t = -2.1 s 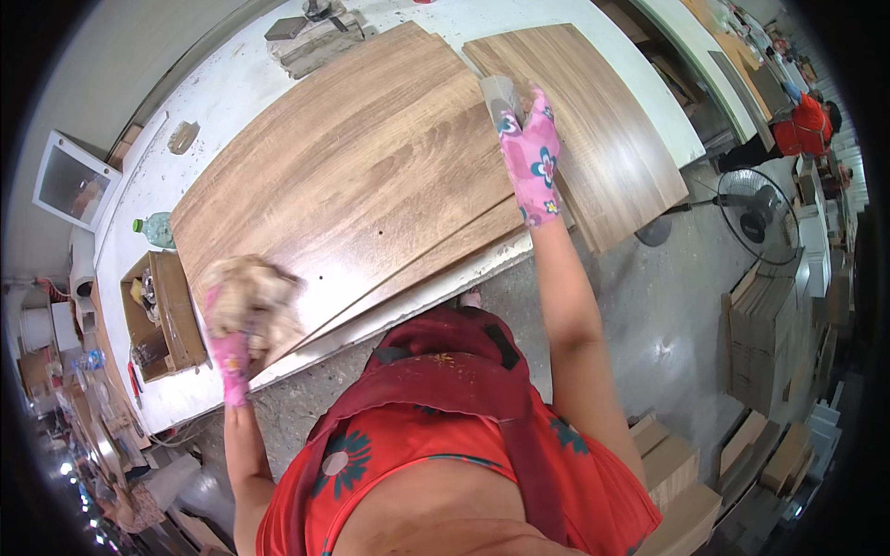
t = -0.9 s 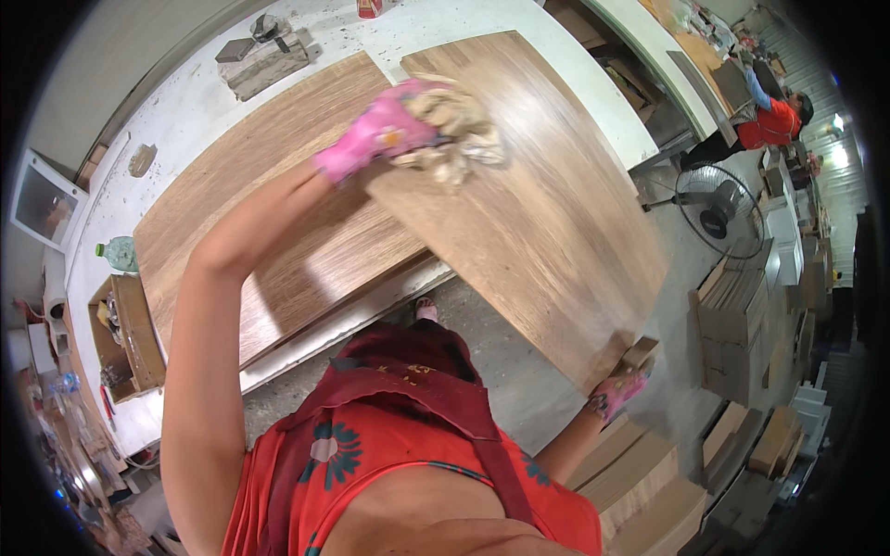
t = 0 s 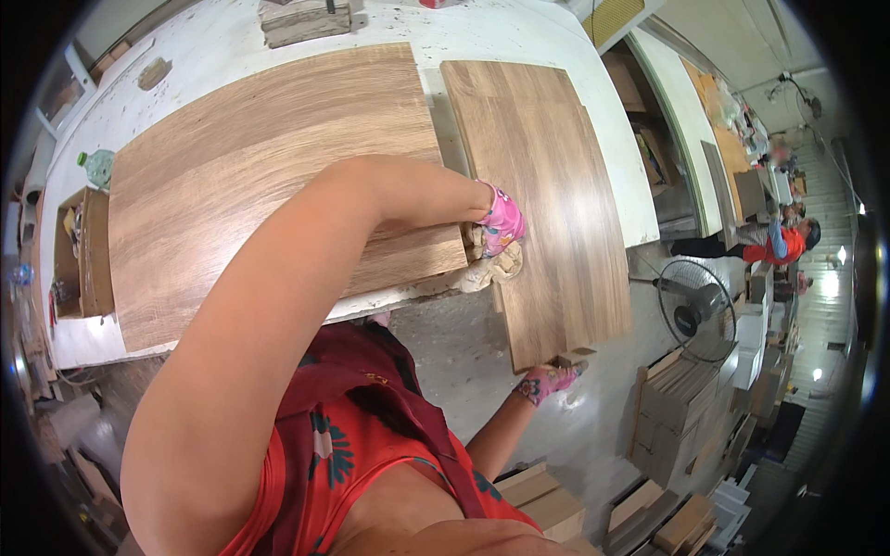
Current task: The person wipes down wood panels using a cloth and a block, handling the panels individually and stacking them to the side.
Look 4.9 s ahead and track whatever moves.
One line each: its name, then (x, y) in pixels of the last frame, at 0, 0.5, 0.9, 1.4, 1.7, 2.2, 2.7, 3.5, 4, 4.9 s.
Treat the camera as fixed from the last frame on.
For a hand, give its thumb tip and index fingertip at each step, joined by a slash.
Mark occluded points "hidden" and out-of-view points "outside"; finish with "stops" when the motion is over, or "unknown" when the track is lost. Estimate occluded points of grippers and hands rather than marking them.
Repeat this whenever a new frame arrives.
crumpled beige cloth: (492, 260) (539, 248) (308, 259) (341, 253) (325, 267) (351, 270) (331, 266) (300, 257) (286, 259) (291, 257)
small grey-brown block: (574, 357) (564, 308) (594, 283) (119, 289) (131, 364) (124, 143) (109, 217) (362, 48) (420, 46) (489, 279)
wood-grain panel: (545, 215) (532, 165) (473, 99) stops
left hand: (501, 237)/(508, 224) (453, 227)/(470, 207) (300, 273)/(311, 214) (313, 263)/(326, 234) (305, 269)/(318, 227) (336, 251)/(335, 209) (316, 263)/(330, 213) (297, 272)/(299, 222) (283, 276)/(295, 221) (283, 272)/(292, 214)
right hand: (582, 363)/(577, 354) (575, 295)/(575, 288) (594, 293)/(601, 285) (127, 292)/(110, 270) (139, 352)/(126, 363) (117, 147)/(123, 136) (109, 223)/(110, 208) (361, 48)/(373, 40) (422, 54)/(426, 36) (498, 296)/(499, 259)

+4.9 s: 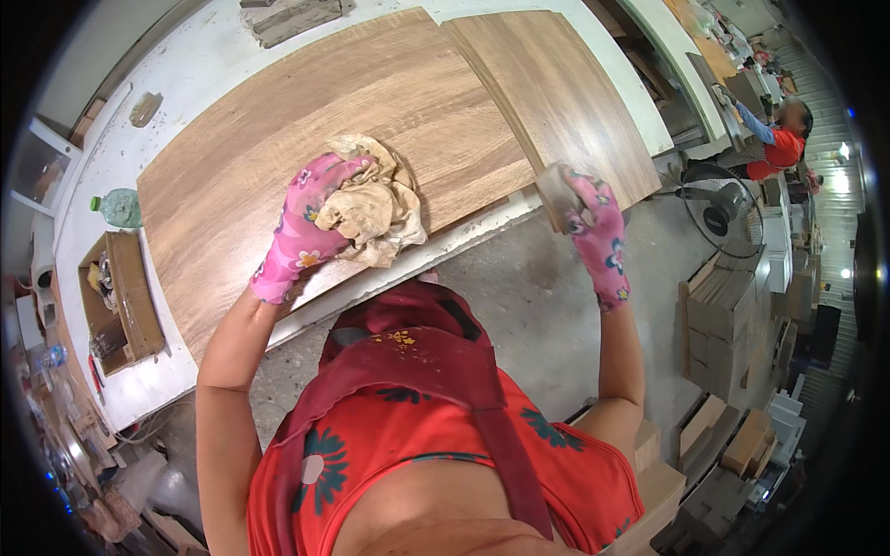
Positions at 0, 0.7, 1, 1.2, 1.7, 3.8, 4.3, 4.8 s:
crumpled beige cloth: (373, 206) (374, 204) (376, 204) (370, 206) (245, 171) (309, 293) (538, 193) (413, 41)
small grey-brown block: (558, 192) (427, 9) (521, 126) (566, 223) (428, 242) (545, 142) (588, 167) (612, 204)
wood-grain panel: (327, 153) (327, 153) (327, 153) (327, 153) (344, 167) (326, 178) (312, 170) (333, 183)
left hand: (365, 224)/(367, 164) (367, 221)/(371, 164) (363, 222)/(371, 163) (363, 222)/(367, 163) (225, 183)/(214, 145) (312, 317)/(321, 263) (508, 154)/(537, 156) (410, 45)/(403, 41)
right hand: (568, 208)/(564, 171) (437, 9)/outside (532, 132)/(522, 111) (583, 225)/(564, 199) (429, 278)/(442, 248) (560, 156)/(569, 136) (588, 179)/(584, 168) (591, 194)/(612, 187)

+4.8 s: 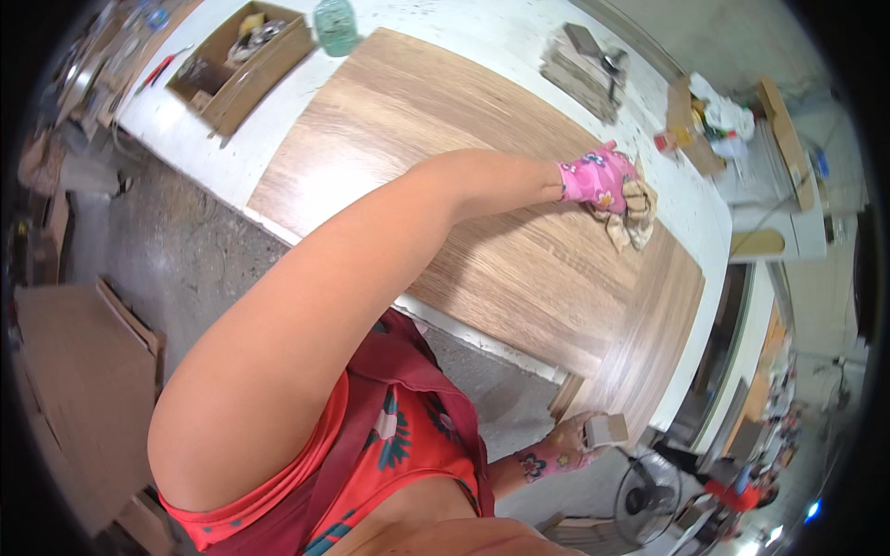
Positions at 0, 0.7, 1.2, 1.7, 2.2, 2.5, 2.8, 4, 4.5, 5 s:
crumpled beige cloth: (629, 208) (372, 72) (268, 137) (231, 72) (224, 47) (227, 0) (191, 28) (152, 173) (405, 302) (406, 294)
small grey-brown block: (605, 431) (640, 292) (632, 287) (564, 243) (640, 207) (758, 265) (775, 359) (670, 310) (375, 167) (269, 172)
wood-grain panel: (466, 208) (457, 192) (452, 193) (442, 188) (438, 127) (523, 91) (542, 111) (455, 199) (438, 186) (457, 175)
left hand: (625, 209)/(623, 199) (351, 80)/(347, 54) (260, 158)/(253, 116) (246, 85)/(239, 63) (201, 82)/(193, 70) (229, 30)/(216, 16) (201, 46)/(201, 21) (160, 198)/(148, 185) (395, 318)/(424, 270) (398, 313)/(422, 265)
right hand: (602, 414)/(615, 421) (640, 306)/(654, 296) (632, 297)/(650, 291) (560, 266)/(591, 249) (653, 221)/(650, 206) (755, 296)/(755, 270) (786, 373)/(793, 338) (681, 327)/(682, 304) (389, 189)/(388, 144) (288, 172)/(271, 148)

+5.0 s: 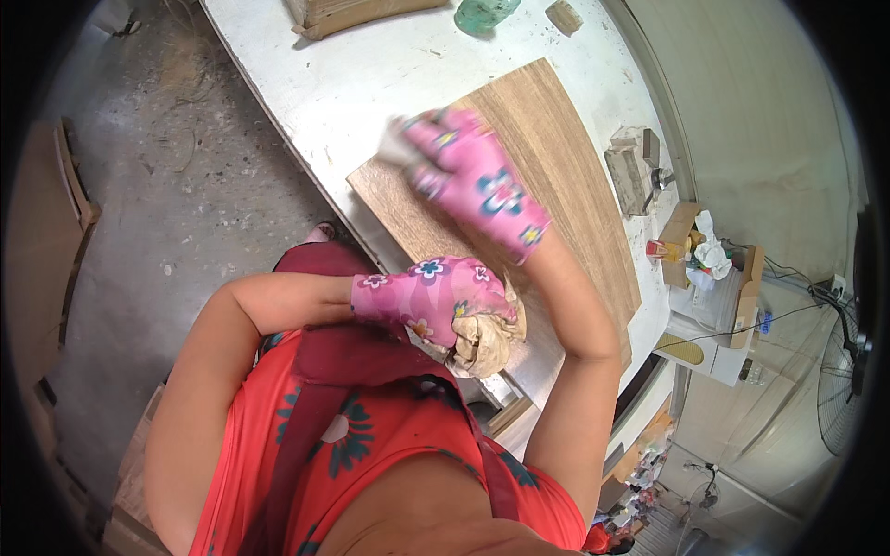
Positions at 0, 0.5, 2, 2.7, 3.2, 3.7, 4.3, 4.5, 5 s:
crumpled beige cloth: (487, 335) (488, 332) (486, 364) (485, 360) (491, 363) (484, 355) (487, 363) (483, 357) (486, 345)
small grey-brown block: (399, 143) (477, 96) (629, 257) (624, 252) (637, 312) (553, 420) (640, 316) (610, 355) (539, 437)
wood-grain panel: (515, 215) (490, 218) (511, 245) (513, 237) (520, 255) stops
left hand: (471, 347)/(512, 319) (468, 342)/(515, 309) (462, 356)/(502, 375) (460, 345)/(504, 371) (467, 359)/(506, 370) (456, 349)/(500, 366) (468, 362)/(500, 372) (461, 352)/(500, 368) (459, 347)/(501, 355)
right hand: (423, 160)/(416, 118) (464, 114)/(476, 98) (632, 264)/(633, 256) (620, 265)/(626, 258) (634, 320)/(639, 315) (545, 430)/(567, 415) (636, 321)/(641, 316) (608, 362)/(617, 353) (530, 447)/(552, 439)

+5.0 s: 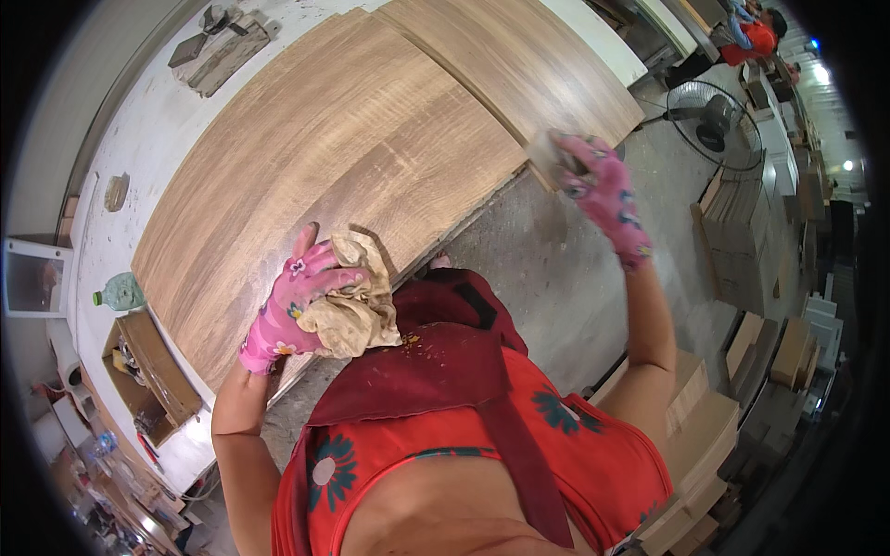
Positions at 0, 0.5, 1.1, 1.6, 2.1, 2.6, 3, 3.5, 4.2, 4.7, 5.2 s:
crumpled beige cloth: (350, 302) (342, 286) (208, 215) (239, 221) (205, 253) (202, 279) (188, 270) (298, 338) (514, 131) (265, 369) (191, 346)
small grey-brown block: (547, 158) (473, 174) (445, 199) (352, 310) (267, 403) (324, 340) (570, 104) (465, 61) (552, 85) (445, 53) (443, 54)
wood-grain panel: (320, 174) (316, 169) (330, 203) (334, 211) (315, 233) (332, 214) (332, 199) (311, 199) (256, 227) (253, 247) (276, 209)
left hand: (350, 336)/(366, 274) (344, 316)/(354, 258) (226, 226)/(213, 207) (184, 282)/(176, 271) (201, 279)/(188, 260) (186, 303)/(166, 286) (183, 295)/(159, 274) (313, 364)/(294, 308) (502, 136)/(510, 97) (291, 381)/(245, 354) (195, 367)/(188, 357)
right hand: (563, 175)/(555, 137) (478, 198)/(485, 164) (456, 240)/(462, 207) (388, 317)/(367, 301) (280, 403)/(269, 393) (344, 339)/(326, 326) (576, 111)/(565, 79) (481, 72)/(478, 47) (544, 105)/(553, 83) (453, 64)/(457, 41) (439, 60)/(447, 38)

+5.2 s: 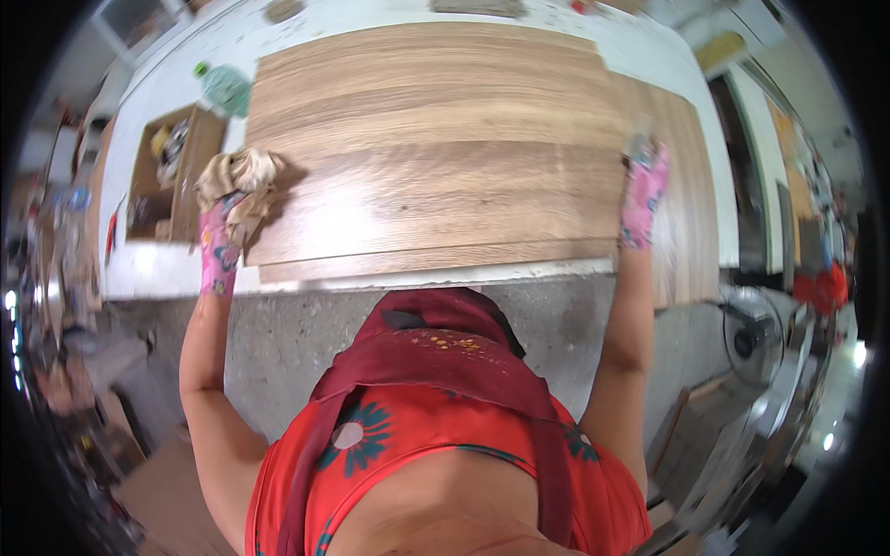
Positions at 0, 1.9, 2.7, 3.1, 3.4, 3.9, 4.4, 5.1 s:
crumpled beige cloth: (243, 188) (635, 238) (675, 212) (220, 214) (254, 238) (230, 257) stops
small grey-brown block: (641, 149) (672, 360) (696, 308) (635, 229) (360, 180) (231, 250) (170, 261) (173, 282)
wood-grain panel: (438, 146) (693, 240) (687, 195) (253, 313) (253, 313) (253, 313) hidden hidden
left hand: (235, 208)/(235, 195) (635, 222)/(644, 216) (635, 201)/(667, 177) (241, 224)/(210, 183) (255, 235)/(230, 204) (244, 289)/(202, 248) (183, 279)/(157, 261) (182, 292)/(168, 285)
right hand: (637, 151)/(651, 139) (671, 366)/(668, 357) (691, 315)/(681, 304) (638, 249)/(647, 225) (359, 216)/(376, 165) (240, 273)/(252, 219) (203, 242)/(194, 220) (126, 195)/(111, 171)

